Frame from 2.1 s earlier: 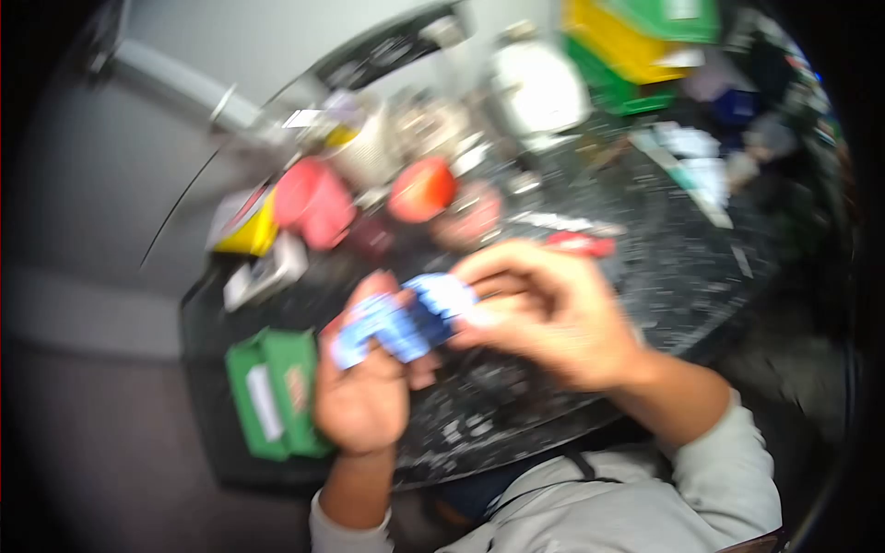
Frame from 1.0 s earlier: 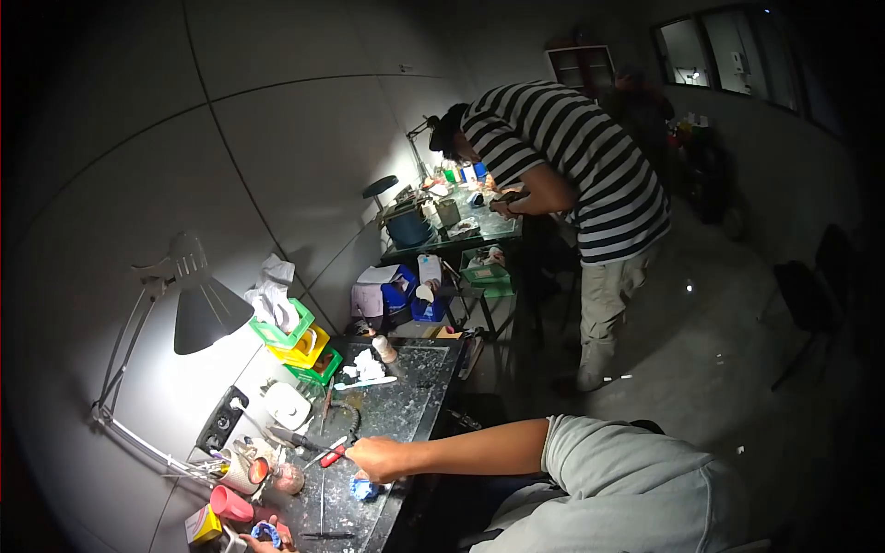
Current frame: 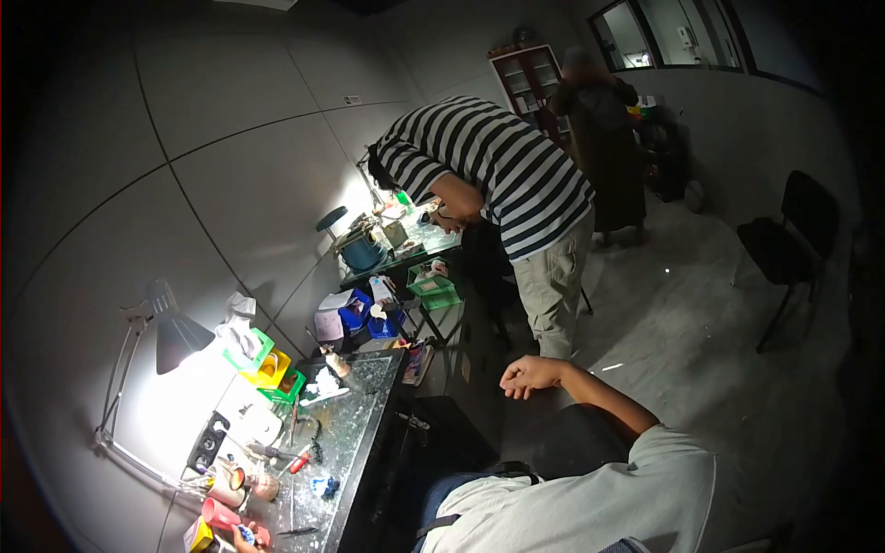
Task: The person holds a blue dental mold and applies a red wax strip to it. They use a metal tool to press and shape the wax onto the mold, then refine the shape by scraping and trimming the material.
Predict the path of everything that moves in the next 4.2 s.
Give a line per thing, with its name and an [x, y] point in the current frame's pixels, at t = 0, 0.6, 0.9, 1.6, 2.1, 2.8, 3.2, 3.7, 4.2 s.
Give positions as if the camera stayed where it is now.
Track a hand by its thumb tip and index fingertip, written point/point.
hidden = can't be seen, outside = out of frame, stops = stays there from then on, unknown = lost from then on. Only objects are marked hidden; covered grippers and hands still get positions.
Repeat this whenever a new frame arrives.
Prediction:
left hand: [225, 516]/[239, 519] [221, 513]/[234, 512] [224, 515]/[236, 514] [224, 523]/[234, 520] [225, 526]/[235, 522] [217, 517]/[226, 512] [215, 505]/[224, 500] [208, 495]/[216, 489] [213, 530]/[229, 519]
right hand: [502, 382]/[503, 384] [507, 384]/[510, 387] [505, 389]/[506, 392] [504, 390]/[506, 394] [508, 389]/[507, 393] [506, 367]/[502, 375] [571, 383]/[510, 358] [498, 440]/[484, 432] [420, 279]/[407, 203]

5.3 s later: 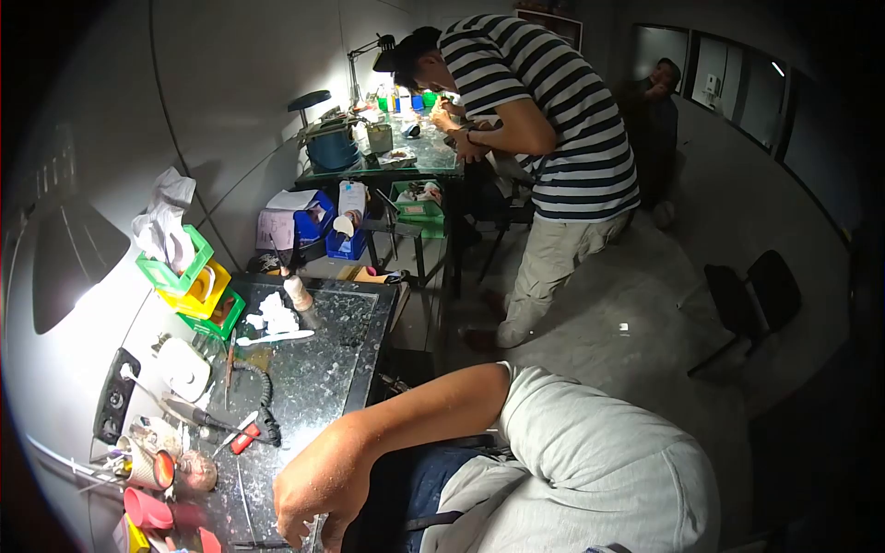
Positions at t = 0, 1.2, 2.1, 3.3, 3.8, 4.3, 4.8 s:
blue horseshoe-shaped dental mold: hidden outside [192, 550] [184, 551] [372, 500] [690, 233] [709, 237]
thin metal wax tool: [245, 500] [245, 500] [245, 500] [388, 405] [676, 348] [686, 341] [694, 351]
left hand: [138, 525]/[131, 488] outside/[174, 531] outside/[175, 528] outside/[139, 542] [206, 546]/[178, 521] [720, 225]/[671, 176] [729, 236]/[689, 197]
right hand: [339, 552]/[303, 536] [232, 477]/[220, 470] [216, 439]/[212, 435] [414, 386]/[408, 389] [676, 347]/[676, 344] [687, 341]/[688, 341] [694, 348]/[694, 347]

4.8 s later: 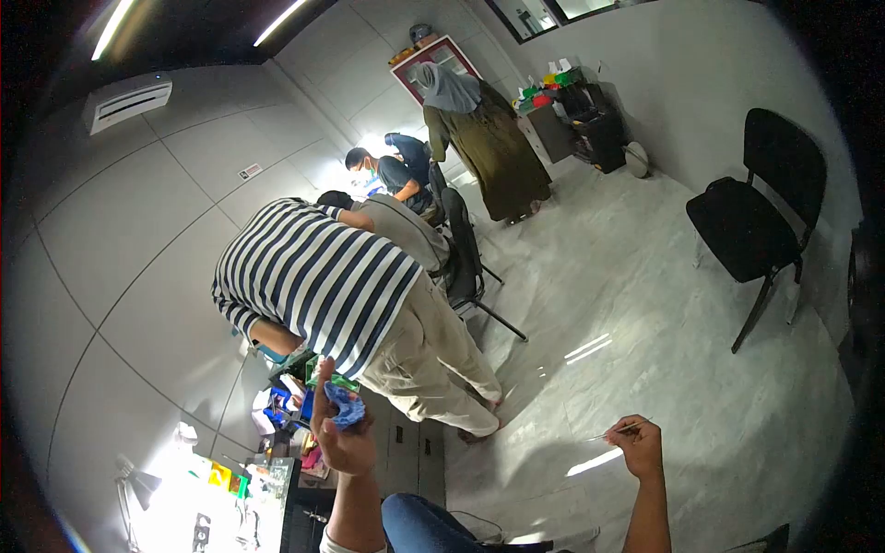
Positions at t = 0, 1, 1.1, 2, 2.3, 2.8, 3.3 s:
blue horseshoe-shaped dental mold: [344, 406] [338, 465] [333, 469] [473, 508] [492, 506] [492, 506] [483, 513]
thin metal wax tool: [614, 431] [588, 434] [585, 437] hidden hidden hidden hidden
left hand: [321, 417]/[326, 359] [313, 472]/[322, 427] [308, 476]/[318, 433] [448, 520]/[469, 481] [473, 523]/[490, 482] [472, 524]/[488, 481] [467, 532]/[480, 486]
right hand: [610, 430]/[615, 426] [588, 431]/[590, 427] [585, 432]/[588, 428] [497, 504]/[493, 501] [504, 517]/[495, 513] [499, 507]/[496, 500] [483, 512]/[479, 503]

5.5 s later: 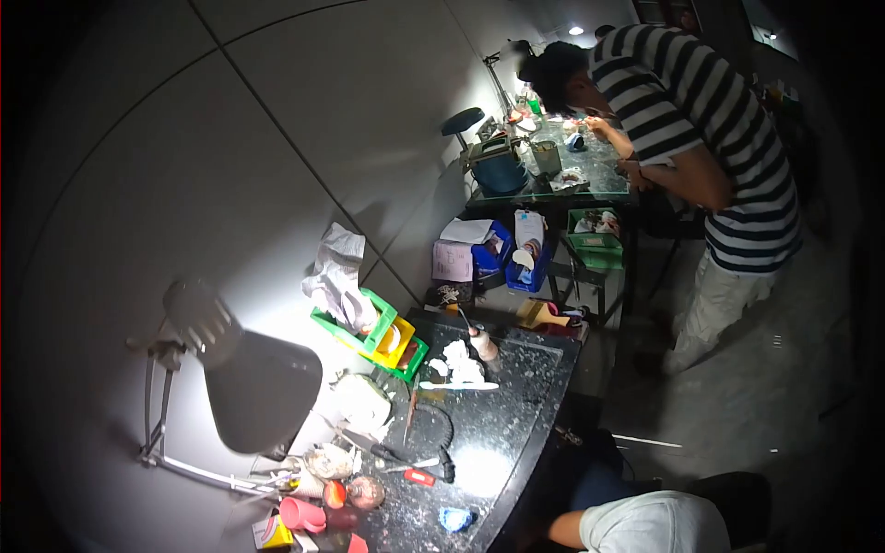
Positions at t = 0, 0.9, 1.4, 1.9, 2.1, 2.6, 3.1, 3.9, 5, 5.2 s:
blue horseshoe-shaped dental mold: hidden outside outside [327, 533] [332, 517] [346, 517] [340, 529] stops
thin metal wax tool: hidden outside [403, 535] [343, 460] [346, 461] [350, 458] [358, 447] [348, 504] stops
left hand: outside/[322, 552] outside outside [330, 533]/[305, 519] [334, 519]/[320, 507] [339, 518]/[340, 506] [329, 535]/[327, 516] [334, 533]/[331, 516] [326, 533]/[339, 519] [326, 534]/[342, 519]
right hand: outside/[528, 550] outside [401, 548]/[399, 543] [338, 460]/[337, 458] [343, 461]/[340, 456] [346, 466]/[342, 459] [354, 452]/[352, 446] [347, 506]/[345, 503] stops

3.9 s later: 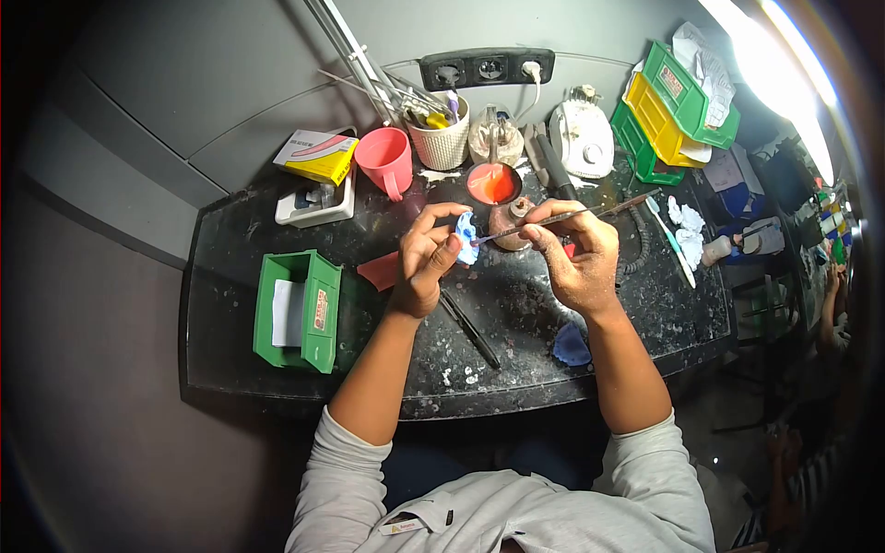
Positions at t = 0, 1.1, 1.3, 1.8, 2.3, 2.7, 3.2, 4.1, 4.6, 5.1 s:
thin metal wax tool: [539, 223] [534, 220] [535, 220] [536, 218] [582, 186] [586, 186] [538, 217] [537, 220] [584, 190] [568, 200]
left hand: [458, 234]/[464, 205] [449, 224]/[466, 217] [448, 224]/[469, 221] [446, 223]/[467, 220] [443, 223]/[464, 208] [441, 222]/[458, 205] [443, 224]/[469, 241] [442, 226]/[467, 246] [441, 224]/[465, 219] [443, 222]/[462, 208]
right hand: [532, 223]/[537, 218] [534, 222]/[534, 210] [532, 222]/[535, 213] [536, 220]/[538, 210] [581, 183]/[584, 175] [582, 184]/[584, 174] [538, 215]/[538, 204] [534, 220]/[536, 210] [578, 187]/[578, 179] [559, 202]/[558, 192]

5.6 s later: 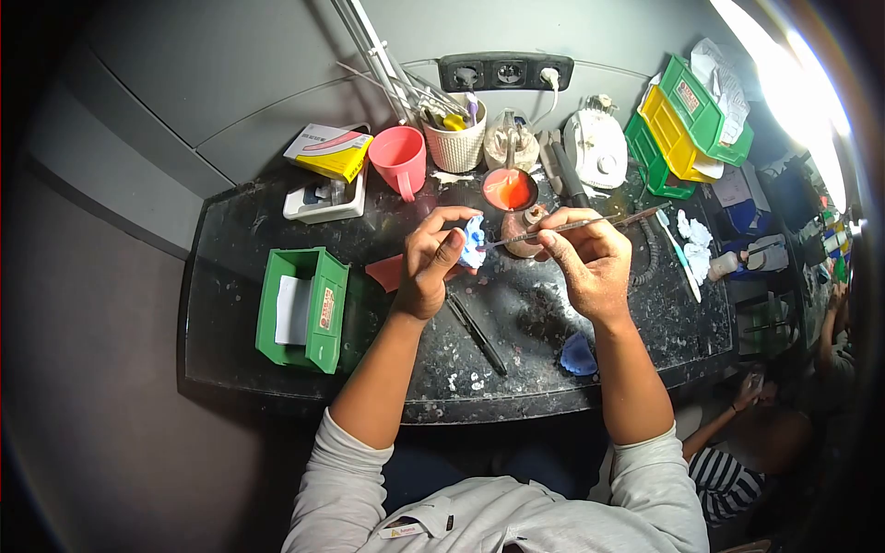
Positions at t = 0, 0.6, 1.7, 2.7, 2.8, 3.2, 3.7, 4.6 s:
blue horseshoe-shaped dental mold: [473, 242] [473, 241] [436, 235] [427, 213] [435, 210] [435, 214] [436, 214] [427, 219]
thin metal wax tool: [553, 229] [552, 231] [596, 198] stops
left hand: [460, 226]/[474, 210] [457, 225]/[478, 247] [397, 200]/[457, 210] [394, 202]/[434, 194] [403, 207]/[431, 181] [423, 219]/[434, 181] [427, 215]/[431, 177] [424, 214]/[428, 189]
right hand: [548, 232]/[554, 230] [549, 234]/[553, 228] [592, 197]/[595, 189] stops

